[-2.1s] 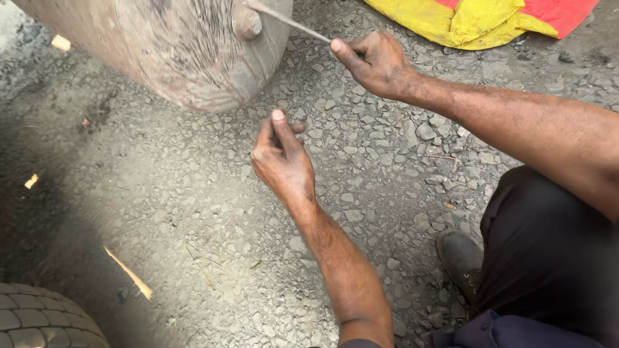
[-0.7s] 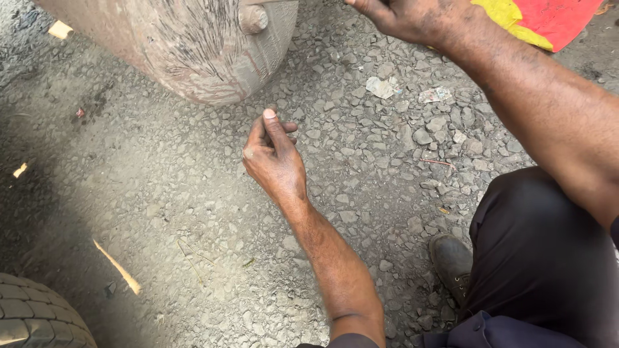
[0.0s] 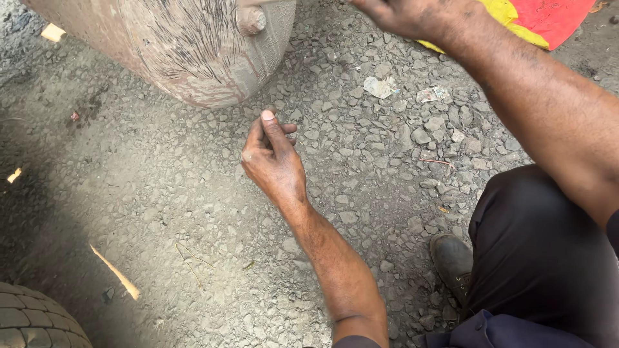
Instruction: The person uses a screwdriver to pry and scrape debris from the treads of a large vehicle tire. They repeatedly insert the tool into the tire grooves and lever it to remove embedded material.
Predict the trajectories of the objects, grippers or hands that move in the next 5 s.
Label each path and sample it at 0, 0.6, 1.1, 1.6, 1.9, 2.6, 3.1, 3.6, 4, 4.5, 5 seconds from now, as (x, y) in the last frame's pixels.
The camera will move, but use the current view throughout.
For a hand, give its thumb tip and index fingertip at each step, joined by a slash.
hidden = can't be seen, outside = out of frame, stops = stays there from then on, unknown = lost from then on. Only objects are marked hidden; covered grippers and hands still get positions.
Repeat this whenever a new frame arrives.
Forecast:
green-handled flathead screwdriver: hidden (326, 17) (311, 29) (312, 49) (309, 51) (314, 38) (299, 36) (280, 8) (269, 1) (299, 5) (321, 21)
left hand: (267, 113)/(275, 111) (271, 111)/(279, 111) (275, 112)/(283, 111) (268, 114)/(280, 115) (269, 118)/(275, 114) (262, 118)/(270, 115) (277, 111)/(287, 117) (267, 113)/(272, 110) (265, 110)/(271, 110) (263, 107)/(271, 106) (261, 107)/(269, 105)

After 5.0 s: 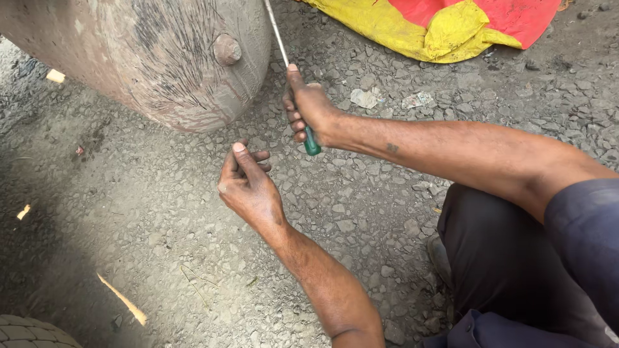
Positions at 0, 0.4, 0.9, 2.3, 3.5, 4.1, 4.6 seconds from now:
green-handled flathead screwdriver: (286, 62) (287, 61) (267, 68) (277, 79) (291, 74) (281, 88) (289, 78)
left hand: (236, 144)/(246, 139) (242, 140)/(251, 138) (245, 140)/(254, 139) (244, 142)/(251, 138) (248, 142)/(256, 140) (248, 143)/(257, 141) (246, 142)/(261, 145)
right hand: (291, 65)/(293, 104) (289, 66)/(295, 105) (283, 75)/(296, 116) (289, 83)/(302, 121) (294, 84)/(300, 122) (289, 88)/(302, 126) (295, 84)/(312, 122)

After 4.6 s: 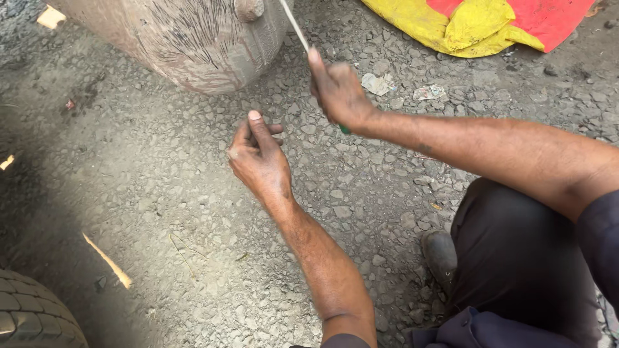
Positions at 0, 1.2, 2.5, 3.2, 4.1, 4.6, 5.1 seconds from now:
green-handled flathead screwdriver: (306, 46) (291, 86) (283, 105) (286, 100) (269, 113) (278, 105) (264, 99)
left hand: (251, 113)/(266, 118) (247, 116)/(262, 123) (244, 120)/(260, 127) (245, 116)/(257, 118) (264, 111)/(286, 111) (270, 101)/(290, 101) (260, 97)/(277, 93)
right hand: (312, 53)/(325, 100) (301, 100)/(314, 137) (284, 111)/(300, 154) (286, 114)/(304, 153) (301, 142)/(306, 146) (307, 137)/(314, 136) (298, 141)/(297, 130)

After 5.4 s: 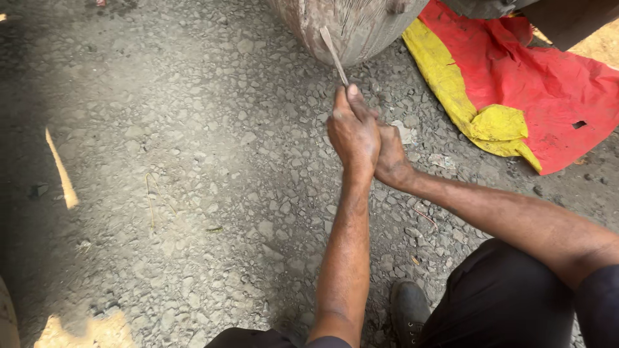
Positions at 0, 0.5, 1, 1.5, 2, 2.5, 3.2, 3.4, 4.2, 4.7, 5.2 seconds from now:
green-handled flathead screwdriver: (349, 92) (350, 87) (354, 84) (354, 89) (351, 87) (346, 84) (343, 103) (343, 101) (313, 92) (306, 79) (344, 85)
left hand: (351, 76)/(356, 80) (355, 74)/(363, 87) (358, 84)/(355, 80) (356, 85)/(364, 90) (353, 87)/(363, 91) (345, 88)/(358, 91) (339, 88)/(352, 95) (339, 86)/(353, 96) (265, 89)/(291, 77) (220, 104)/(251, 90) (223, 106)/(254, 92)
right hand: (352, 132)/(353, 134) (354, 135)/(359, 133) (357, 132)/(360, 139) (359, 138)/(363, 140) (358, 136)/(363, 139) (356, 133)/(362, 145) (351, 138)/(357, 153) (353, 136)/(352, 151) (341, 150)/(350, 165) (334, 145)/(341, 154) (360, 139)/(357, 158)

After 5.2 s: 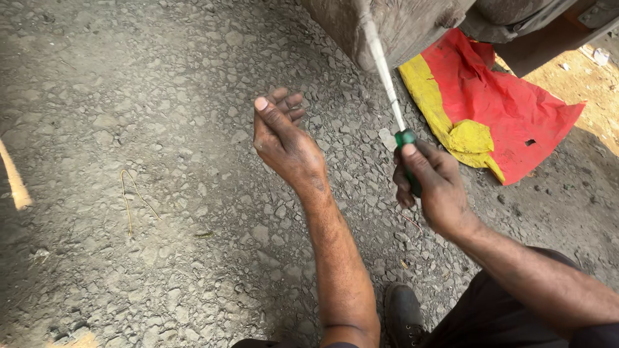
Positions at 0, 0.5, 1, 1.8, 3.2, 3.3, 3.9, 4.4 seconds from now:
green-handled flathead screwdriver: (392, 95) (362, 102) (365, 117) (376, 119) (378, 130) (360, 132) (390, 112) (390, 101)
left hand: (260, 105)/(287, 92) (258, 107)/(283, 96) (257, 106)/(283, 94) (261, 103)/(289, 93) (273, 101)/(297, 92) (275, 99)/(298, 91) (299, 91)/(312, 87) (381, 87)/(387, 87)
right hand: (405, 151)/(396, 169) (392, 175)/(389, 181) (388, 174)/(381, 191) (398, 176)/(389, 185) (395, 175)/(389, 190) (389, 183)/(384, 194) (400, 172)/(394, 177) (406, 158)/(396, 167)

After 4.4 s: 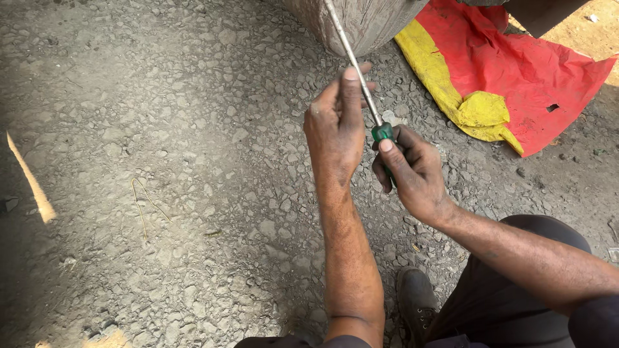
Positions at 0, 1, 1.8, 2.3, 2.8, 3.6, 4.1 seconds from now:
green-handled flathead screwdriver: (364, 87) (369, 87) (372, 96) (365, 110) (358, 113) (354, 115) (345, 90)
left hand: (350, 74)/(362, 72) (369, 79)/(376, 77) (376, 89)/(377, 108) (371, 103)/(368, 123) (360, 99)/(359, 120) (349, 92)/(364, 112) (344, 79)/(354, 96)
right hand: (386, 144)/(379, 153) (393, 137)/(376, 144) (382, 145)/(371, 174) (378, 142)/(373, 172) (374, 141)/(373, 175) (366, 143)/(364, 175) (349, 154)/(347, 174)

